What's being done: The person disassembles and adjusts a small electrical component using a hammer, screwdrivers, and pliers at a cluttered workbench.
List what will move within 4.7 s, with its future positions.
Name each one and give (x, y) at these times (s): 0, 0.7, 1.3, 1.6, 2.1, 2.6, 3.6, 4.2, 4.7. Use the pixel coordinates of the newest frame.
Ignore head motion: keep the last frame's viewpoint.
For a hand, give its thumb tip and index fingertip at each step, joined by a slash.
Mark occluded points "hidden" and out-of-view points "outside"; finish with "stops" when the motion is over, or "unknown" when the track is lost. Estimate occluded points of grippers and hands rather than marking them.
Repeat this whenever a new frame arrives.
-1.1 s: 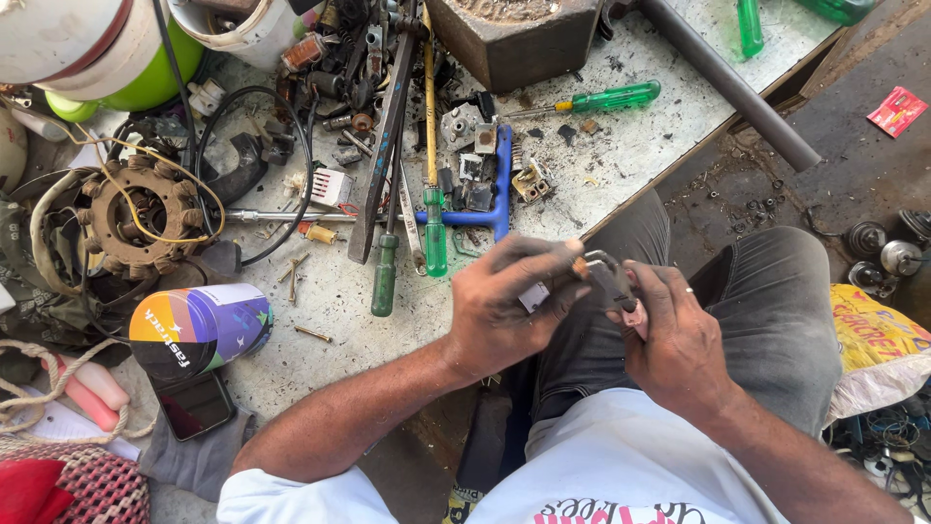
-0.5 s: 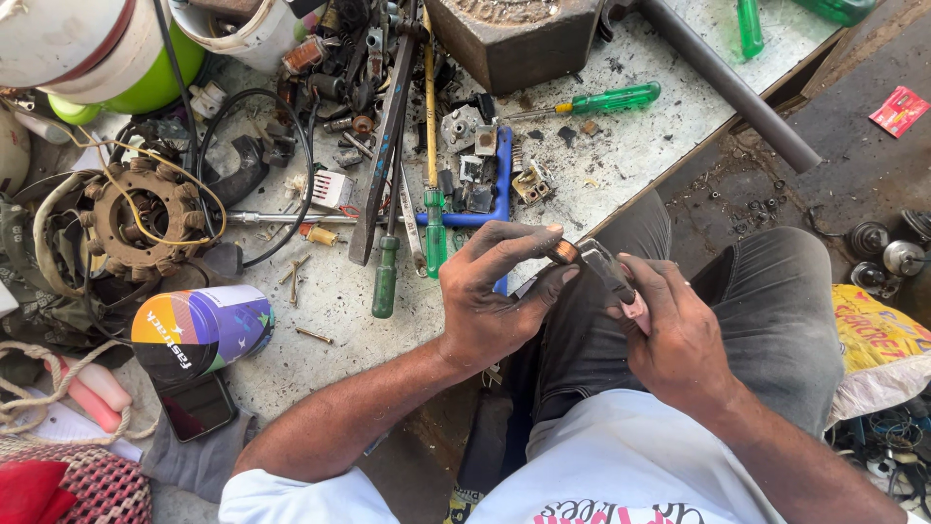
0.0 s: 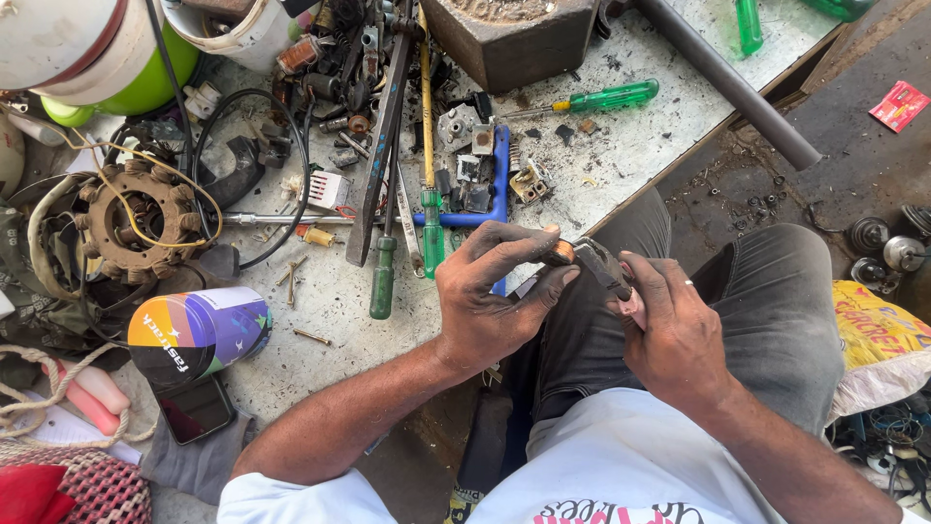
pliers with pink handles: (617, 285) (629, 298) (625, 286) (633, 279) (626, 280) (622, 282) (621, 267) (607, 273) (618, 269)
small copper coil component with metal bracket: (564, 252) (575, 274) (564, 248) (566, 254) (565, 254) (563, 252) (551, 228) (552, 227) (557, 238)
left hand: (569, 276)/(558, 234) (579, 298)/(577, 260) (558, 263)/(568, 229) (564, 273)/(578, 236) (565, 275)/(571, 233) (564, 268)/(569, 236) (548, 252)/(549, 209) (549, 247)/(548, 227) (571, 266)/(538, 222)
right hand: (614, 299)/(628, 254) (626, 310)/(625, 286) (614, 324)/(611, 294) (646, 294)/(649, 239) (635, 292)/(636, 248) (624, 295)/(630, 257) (611, 311)/(608, 282) (605, 306)/(607, 251) (626, 285)/(629, 249)

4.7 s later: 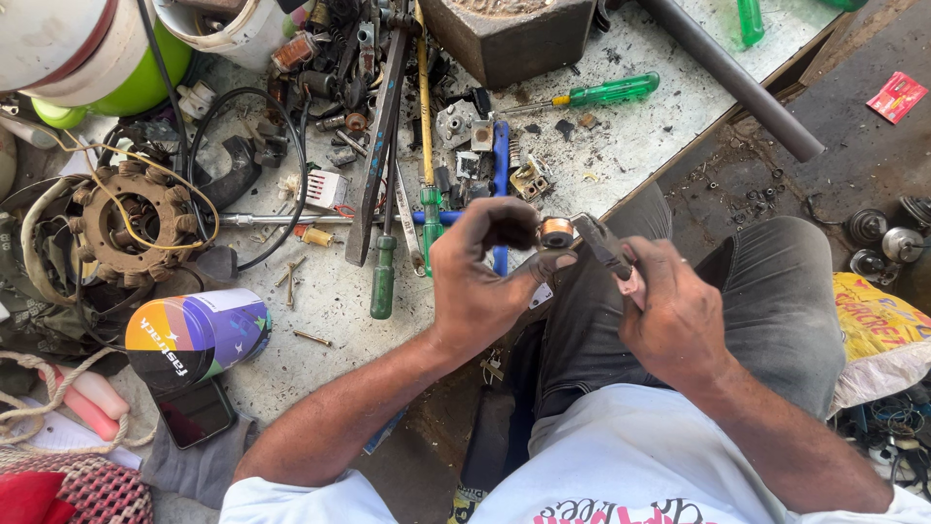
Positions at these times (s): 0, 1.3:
pliers with pink handles: (617, 263) (604, 283)
small copper coil component with metal bracket: (556, 233) (540, 256)
left hand: (570, 261)/(536, 217) (548, 264)/(549, 277)
right hand: (626, 280)/(628, 243) (618, 289)/(616, 263)

